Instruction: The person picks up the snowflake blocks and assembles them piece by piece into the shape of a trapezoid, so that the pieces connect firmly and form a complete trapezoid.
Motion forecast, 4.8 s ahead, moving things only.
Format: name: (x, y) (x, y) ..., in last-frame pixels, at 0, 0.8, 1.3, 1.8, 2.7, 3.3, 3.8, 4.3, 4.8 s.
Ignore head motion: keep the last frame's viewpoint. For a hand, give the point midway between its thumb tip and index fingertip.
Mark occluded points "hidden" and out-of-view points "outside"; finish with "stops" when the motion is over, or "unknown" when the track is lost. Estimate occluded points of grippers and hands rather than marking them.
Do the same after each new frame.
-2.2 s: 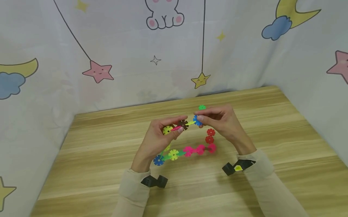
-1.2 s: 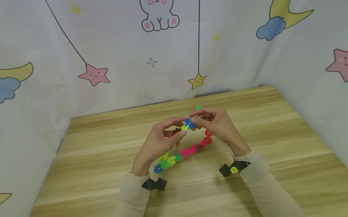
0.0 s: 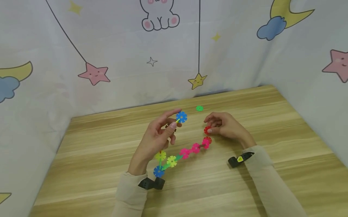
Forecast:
red snowflake block: (208, 130) (202, 119) (196, 119) (195, 119) (196, 121) (184, 114) stops
left hand: (176, 118) (179, 120) (181, 120) (181, 120) (184, 123) (171, 115) stops
right hand: (203, 127) (198, 118) (193, 119) (193, 121) (193, 124) (201, 108) (197, 107) (195, 110) (197, 113)

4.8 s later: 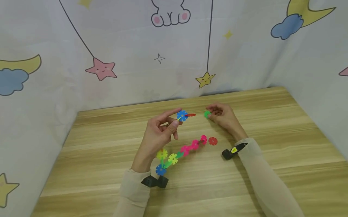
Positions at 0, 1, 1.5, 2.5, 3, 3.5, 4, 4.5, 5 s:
multicolored snowflake block chain: (173, 159) (174, 158) (174, 158) (174, 158) (174, 158) (172, 156) (177, 155) stops
green snowflake block: (207, 114) (206, 115) (205, 114) (201, 117) (199, 118) (199, 117) (198, 119) (197, 116) (196, 117)
right hand: (204, 112) (203, 113) (201, 111) (197, 114) (196, 114) (196, 113) (194, 114) (200, 112) (211, 124)

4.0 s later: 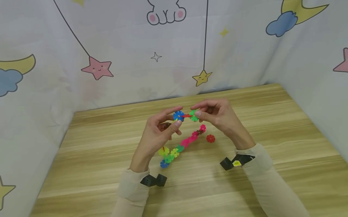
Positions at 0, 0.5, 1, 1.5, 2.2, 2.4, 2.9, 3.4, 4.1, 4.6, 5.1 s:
red snowflake block: (210, 139) (210, 139) (210, 139) (211, 138) (212, 140) (210, 138) (210, 139) (213, 138) (213, 129) (212, 127) (211, 123)
right hand: (191, 112) (197, 110) (208, 122) (206, 133) (205, 137) (205, 138) (204, 138) (206, 135) (209, 127) (209, 126) (208, 122)

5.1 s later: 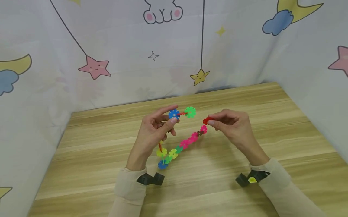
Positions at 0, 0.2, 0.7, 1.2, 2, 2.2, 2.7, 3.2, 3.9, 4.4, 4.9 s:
multicolored snowflake block chain: (173, 154) (174, 154) (174, 155) (176, 156) (177, 156) (178, 157) stops
red snowflake block: (182, 113) (183, 114) (183, 114) (186, 115) (187, 116) (188, 116) stops
green snowflake block: (190, 112) (191, 112) (191, 112) (194, 114) (195, 115) (196, 115) (197, 116) stops
red snowflake block: (208, 121) (207, 116) (206, 112) (205, 112) (203, 115) (204, 115) stops
left hand: (174, 114) (175, 114) (175, 114) (177, 115) (178, 114) (179, 115) (181, 116) stops
right hand: (206, 121) (206, 115) (204, 112) (202, 113) (200, 116) stops

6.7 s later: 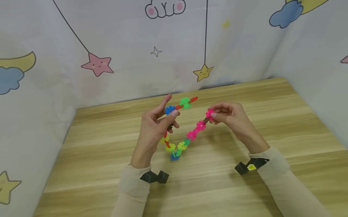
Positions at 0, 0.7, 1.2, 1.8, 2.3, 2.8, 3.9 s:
multicolored snowflake block chain: (182, 146) (187, 155) (189, 152) (190, 155) (188, 156) (185, 156) (179, 139)
red snowflake block: (178, 107) (170, 121) (174, 126) (176, 127) (175, 127) (172, 128) (187, 107)
green snowflake block: (185, 102) (177, 116) (182, 123) (185, 124) (183, 124) (181, 124) (196, 107)
red snowflake block: (194, 99) (186, 113) (191, 121) (194, 122) (192, 123) (190, 123) (204, 109)
left hand: (172, 104) (180, 114) (186, 123) (188, 124) (187, 123) (185, 124) (166, 114)
right hand: (207, 113) (200, 114) (199, 115) (198, 117) (196, 117) (195, 120) (209, 107)

